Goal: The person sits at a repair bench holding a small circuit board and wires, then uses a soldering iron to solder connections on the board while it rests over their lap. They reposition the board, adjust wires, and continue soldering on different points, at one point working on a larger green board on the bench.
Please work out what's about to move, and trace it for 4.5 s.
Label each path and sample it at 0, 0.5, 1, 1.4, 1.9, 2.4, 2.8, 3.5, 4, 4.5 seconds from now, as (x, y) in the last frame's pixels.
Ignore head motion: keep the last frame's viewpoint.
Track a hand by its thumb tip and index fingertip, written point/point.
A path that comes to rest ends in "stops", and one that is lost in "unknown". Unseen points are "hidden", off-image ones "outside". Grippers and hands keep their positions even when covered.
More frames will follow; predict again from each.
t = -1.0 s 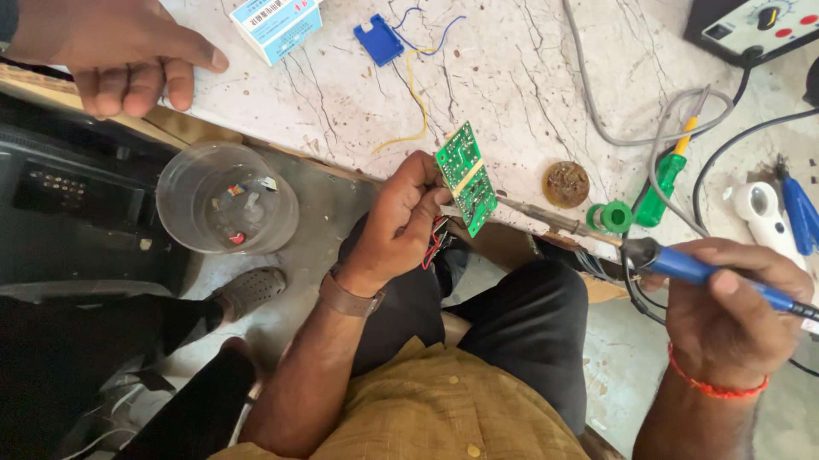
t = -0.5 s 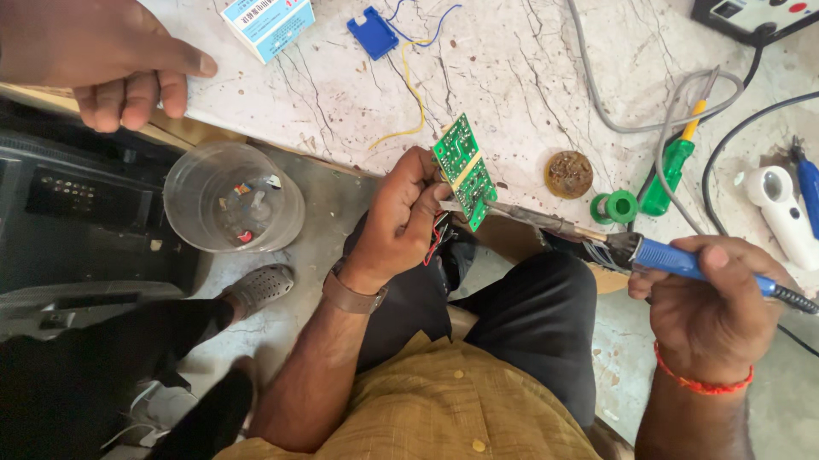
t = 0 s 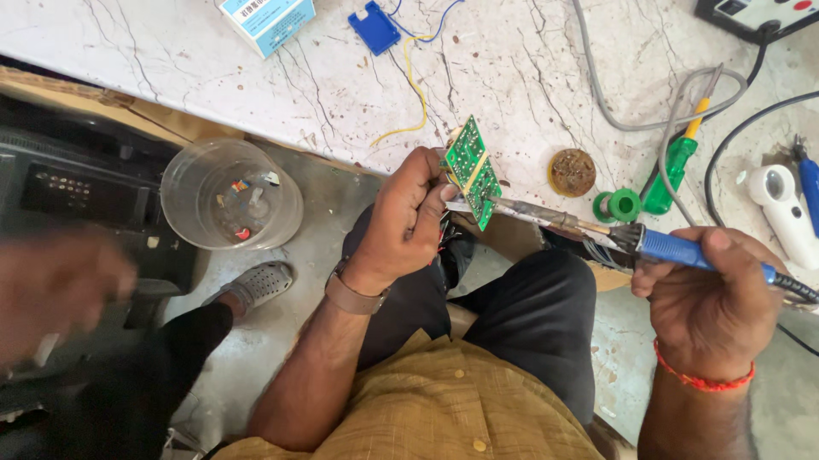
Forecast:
blue-handled soldering iron: (640, 240) (640, 238) (632, 238) (629, 246) (649, 213) (529, 103) (521, 106) (523, 113) stops
left hand: (449, 186)/(441, 190) (448, 183)/(440, 186) (444, 183)/(435, 188) (444, 181)/(437, 185) (443, 179)/(437, 180) (449, 183)/(444, 185) (460, 187)/(451, 189) (468, 188)/(464, 182) (465, 204)/(457, 183) (456, 202)/(452, 190)
right hand: (728, 246)/(680, 251) (727, 241)/(673, 258) (714, 244)/(666, 258) (711, 260)/(668, 268) (751, 263)/(692, 245) (485, 211)/(544, 161) (499, 204)/(545, 159) (511, 196)/(554, 162) (508, 196)/(556, 171) (506, 196)/(551, 173)

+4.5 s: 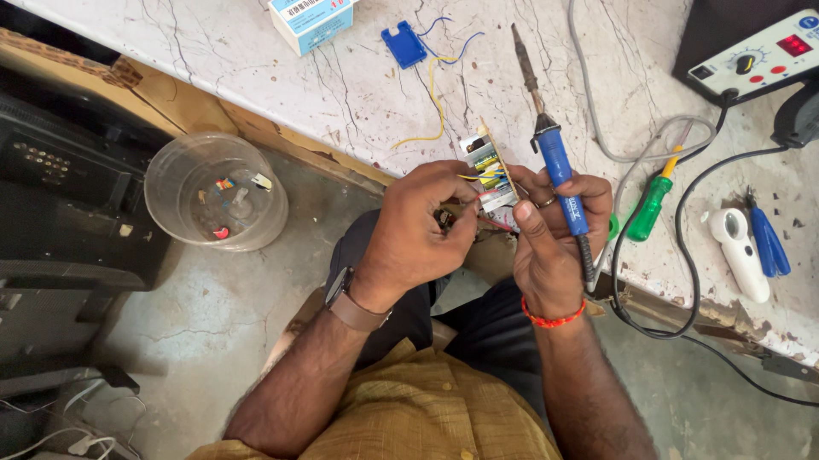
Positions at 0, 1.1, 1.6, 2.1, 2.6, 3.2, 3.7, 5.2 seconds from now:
small green circuit board with wires: (489, 172) (509, 163) (508, 168) (520, 158) (503, 165) (491, 175) (481, 182) (481, 188)
blue-handled soldering iron: (548, 135) (582, 142) (572, 139) (556, 137) (553, 139) (561, 150) (635, 256) (594, 283)
left hand: (473, 209)/(472, 197) (476, 221)/(484, 186) (494, 218)/(488, 201) (501, 219)/(495, 205) (491, 195)/(483, 181) (473, 197)/(467, 190) (467, 198)/(463, 189) (468, 203)/(463, 191)
right hand: (519, 209)/(562, 191) (520, 212)/(572, 204) (539, 206)/(582, 194) (556, 194)/(581, 187) (533, 204)/(575, 191) (511, 221)/(553, 212) (702, 296)/(681, 278) (657, 309)/(633, 300)

